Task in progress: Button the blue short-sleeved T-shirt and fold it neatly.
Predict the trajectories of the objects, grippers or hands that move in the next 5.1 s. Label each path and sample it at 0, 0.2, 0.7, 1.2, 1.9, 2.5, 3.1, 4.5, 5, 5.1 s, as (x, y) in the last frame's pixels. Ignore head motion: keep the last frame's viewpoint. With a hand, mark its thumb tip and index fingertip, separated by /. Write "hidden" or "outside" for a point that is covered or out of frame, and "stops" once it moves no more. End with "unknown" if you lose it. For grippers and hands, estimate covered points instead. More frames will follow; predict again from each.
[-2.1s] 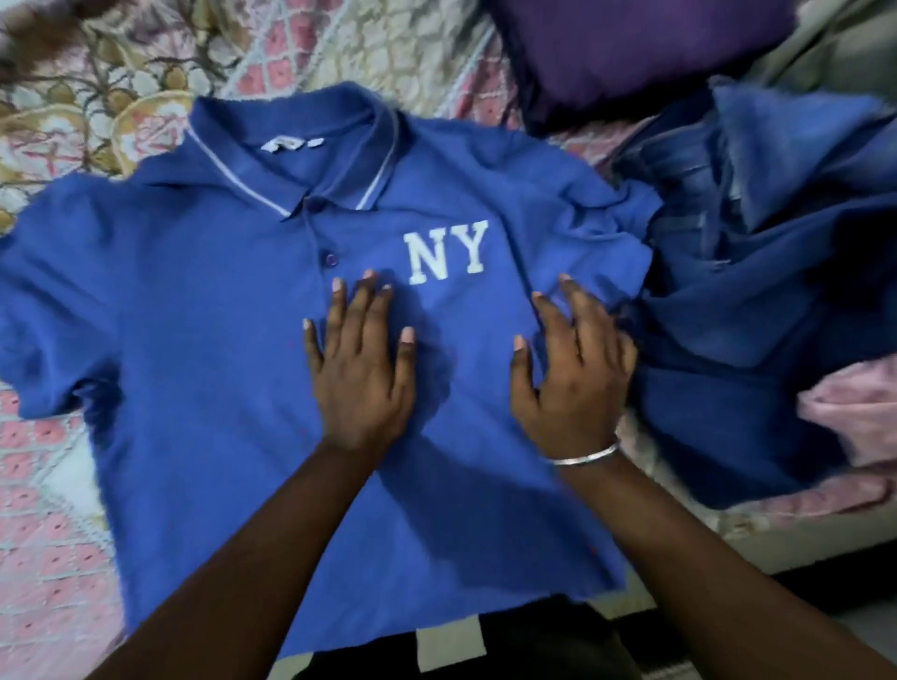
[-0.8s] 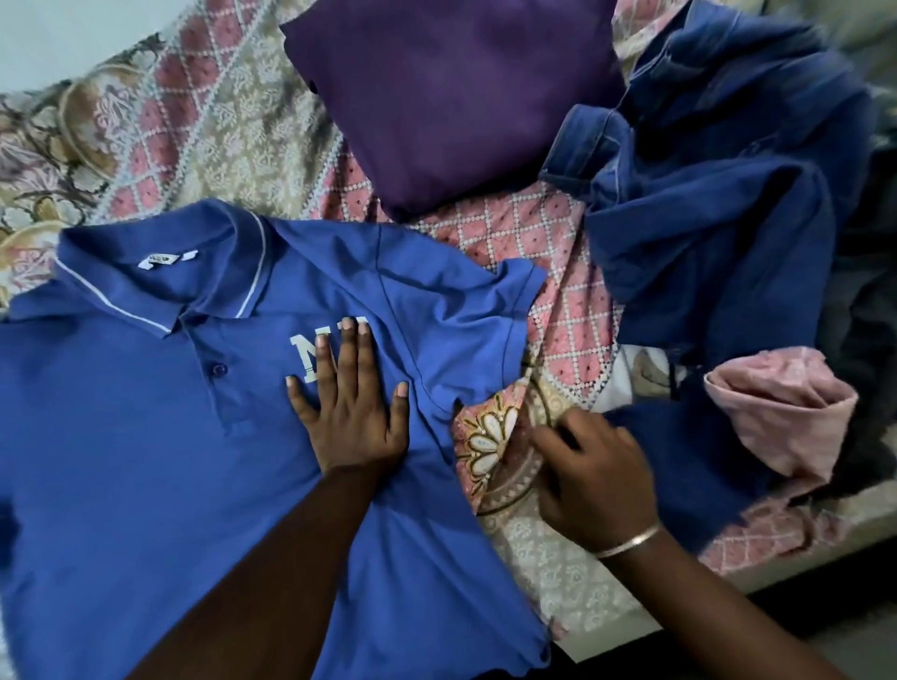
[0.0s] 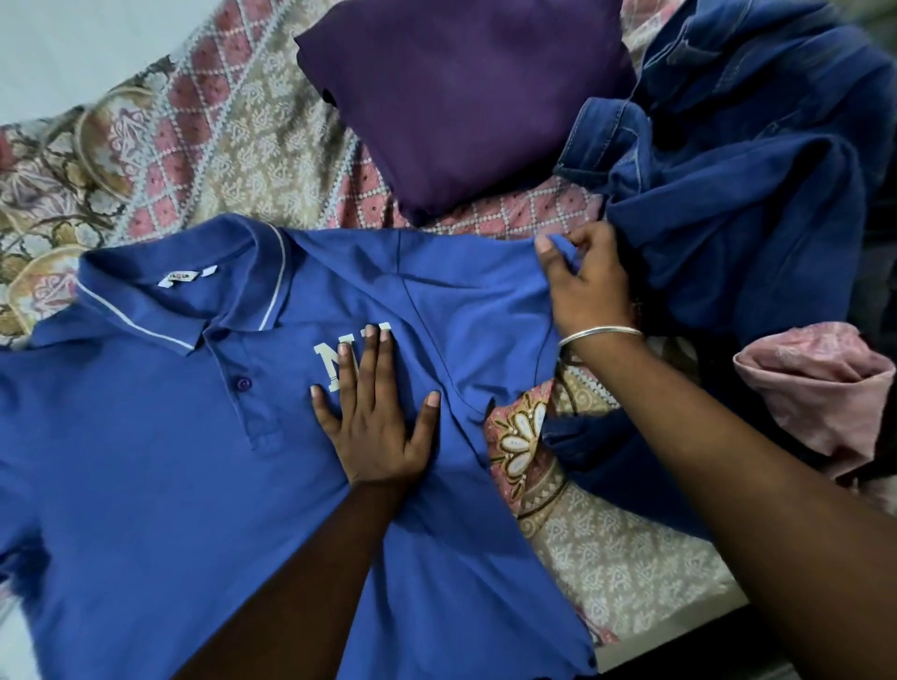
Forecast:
blue polo T-shirt: (266, 470) (267, 467) (315, 460) (353, 466) (307, 453) (298, 507) (283, 497) (292, 527) (283, 515) (286, 512)
left hand: (428, 386)/(379, 333) (393, 373)/(400, 328) (493, 250)/(478, 225) (502, 243)/(485, 225) (536, 379)/(521, 366) (473, 516)/(449, 456) (458, 579)/(434, 506) outside outside outside
right hand: (533, 238)/(560, 244) (506, 315)/(545, 312) (549, 353)/(568, 339) (562, 370)/(578, 360) (513, 542)/(530, 574) (523, 589)/(547, 591) (531, 645)/(540, 624) outside outside/(553, 671) outside/(550, 673)

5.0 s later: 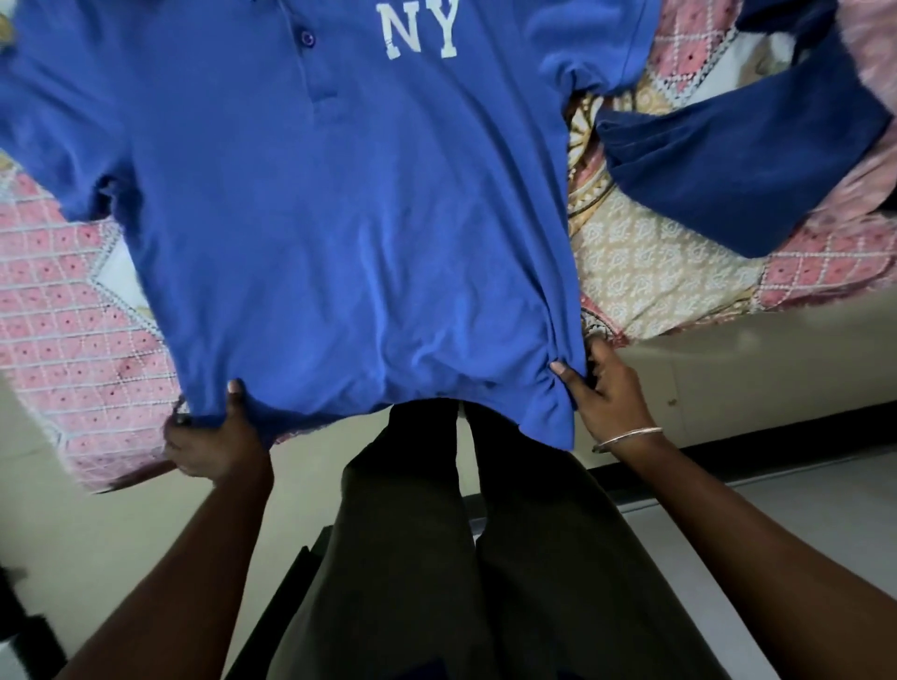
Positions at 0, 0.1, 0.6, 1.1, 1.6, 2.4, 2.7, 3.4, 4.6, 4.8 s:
blue polo T-shirt: (343, 182) (345, 185) (342, 192) (351, 185) (343, 160) (340, 148) (340, 146) (339, 164) (284, 201) (253, 192)
left hand: (233, 382)/(187, 414) (221, 397)/(199, 418) (154, 418)/(144, 413) (473, 303)/(442, 245) (494, 172)/(458, 107) (495, 176)/(453, 114) (495, 179)/(452, 115) (496, 179)/(456, 112) (9, 118)/(26, 129) outside
right hand: (552, 362)/(563, 356) (546, 368)/(561, 357) (578, 391)/(582, 381) (596, 353)/(599, 355) (554, 146)/(569, 148) (610, 26)/(632, 29) (657, 15)/outside outside (274, 115)/(281, 41) (274, 117)/(279, 41)

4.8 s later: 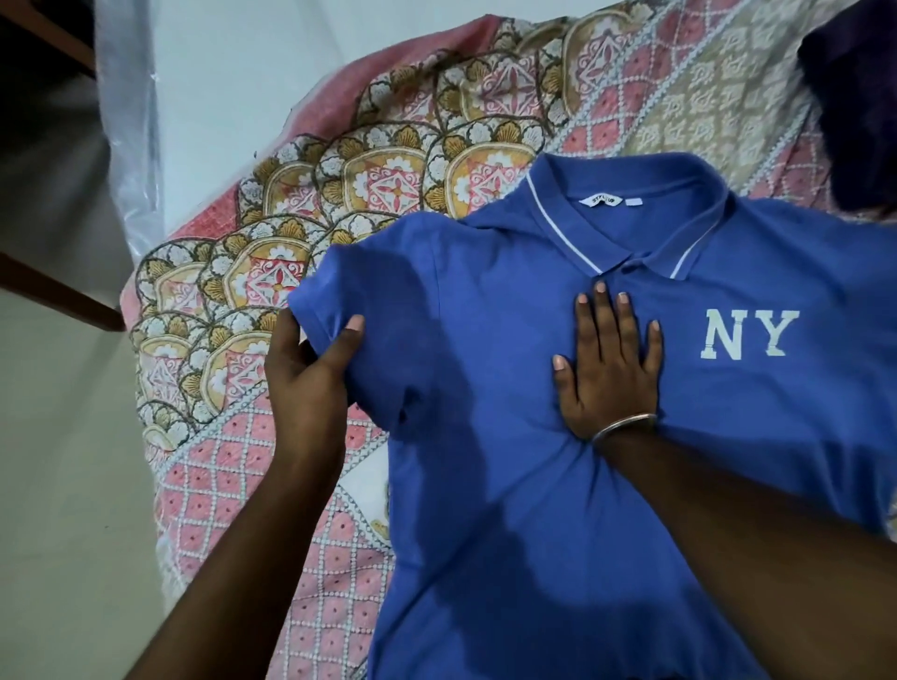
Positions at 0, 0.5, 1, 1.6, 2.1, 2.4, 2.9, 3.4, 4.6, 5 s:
blue polo T-shirt: (589, 463) (758, 417) (795, 420) (840, 414) (799, 408) (805, 410) (791, 405) (788, 396) (786, 424) (804, 439)
left hand: (361, 322)/(340, 291) (667, 311)/(655, 250) outside (852, 266)/(810, 264) (875, 230)/(850, 210) (809, 231)/(770, 217) (757, 254)/(726, 218) (798, 207)/(765, 201) (863, 383)/(869, 338) (857, 370)/(875, 325)
right hand: (562, 353)/(590, 294) (694, 338)/(653, 305) (878, 345)/(876, 323) outside outside outside outside outside outside (871, 493)/(854, 504)

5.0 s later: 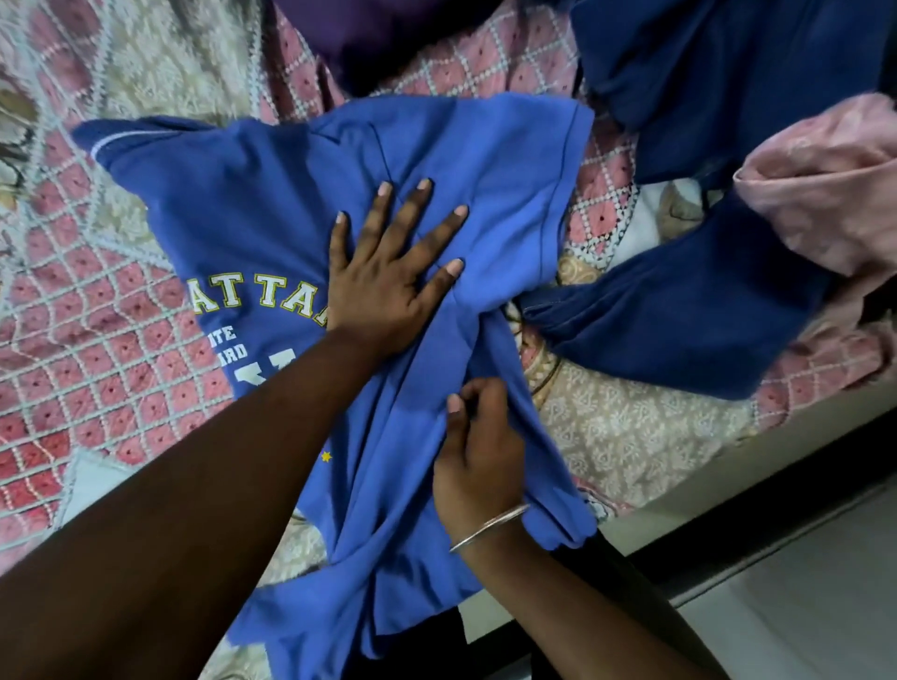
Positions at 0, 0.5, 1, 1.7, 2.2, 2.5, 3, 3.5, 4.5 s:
blue polo T-shirt: (399, 365) (372, 400) (415, 397) (423, 400) (441, 422) (398, 392) (399, 385) (414, 408) (398, 378)
left hand: (450, 261)/(451, 206) (464, 359)/(489, 342) (510, 373)/(515, 353) (489, 328)/(502, 330) (494, 348)/(503, 320) (370, 522)/(322, 505) (312, 602)/(319, 613) (426, 664)/(406, 623) (354, 439)/(305, 399)
right hand: (455, 394)/(454, 409) (437, 448)/(431, 471) (485, 514)/(495, 537) (570, 604)/(555, 581) (587, 546)/(598, 528) (603, 545)/(595, 532) (590, 555)/(596, 546) (578, 549)/(601, 504) (462, 350)/(483, 302)

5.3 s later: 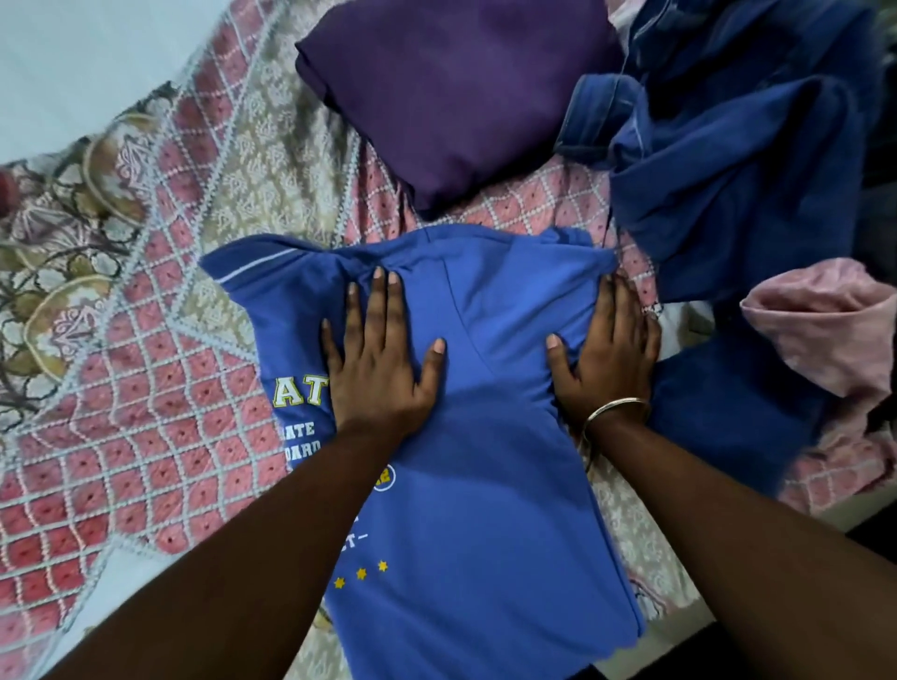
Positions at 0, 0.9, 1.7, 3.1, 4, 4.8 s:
blue polo T-shirt: (462, 435) (466, 411) (404, 526) (433, 527) (438, 539) (445, 618)
left hand: (436, 339)/(387, 276) (432, 340)/(387, 279) (365, 354)/(369, 367) (504, 463)/(527, 458) outside outside
right hand: (552, 329)/(609, 282) (582, 287)/(607, 275) (362, 451)/(337, 412) (604, 677)/(605, 671) outside/(616, 671) outside

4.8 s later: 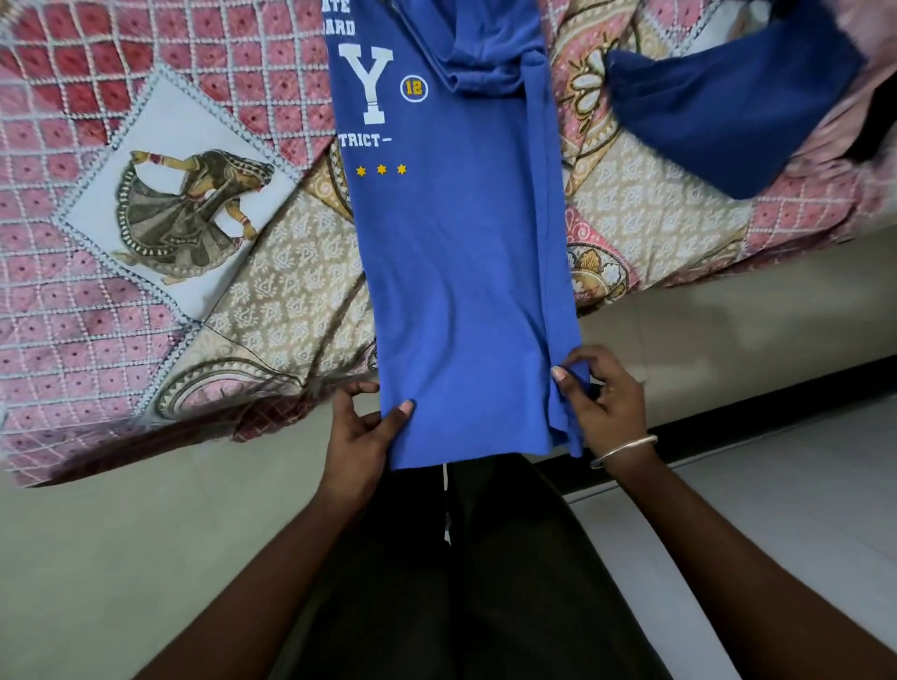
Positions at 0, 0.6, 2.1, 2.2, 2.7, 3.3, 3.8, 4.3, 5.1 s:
blue polo T-shirt: (455, 203) (451, 199) (450, 75) (454, 51) outside outside (453, 2) outside outside
left hand: (409, 402)/(383, 392) (407, 433)/(419, 412) (385, 214)/(359, 201) (373, 187)/(352, 158) (333, 34)/(336, 74) (340, 12)/(345, 77) (339, 65)/(314, 28) outside outside
right hand: (554, 370)/(564, 356) (571, 359)/(555, 360) (561, 192)/(583, 155) (570, 160)/(569, 132) (564, 17)/(567, 25) outside/(534, 56) outside outside outside

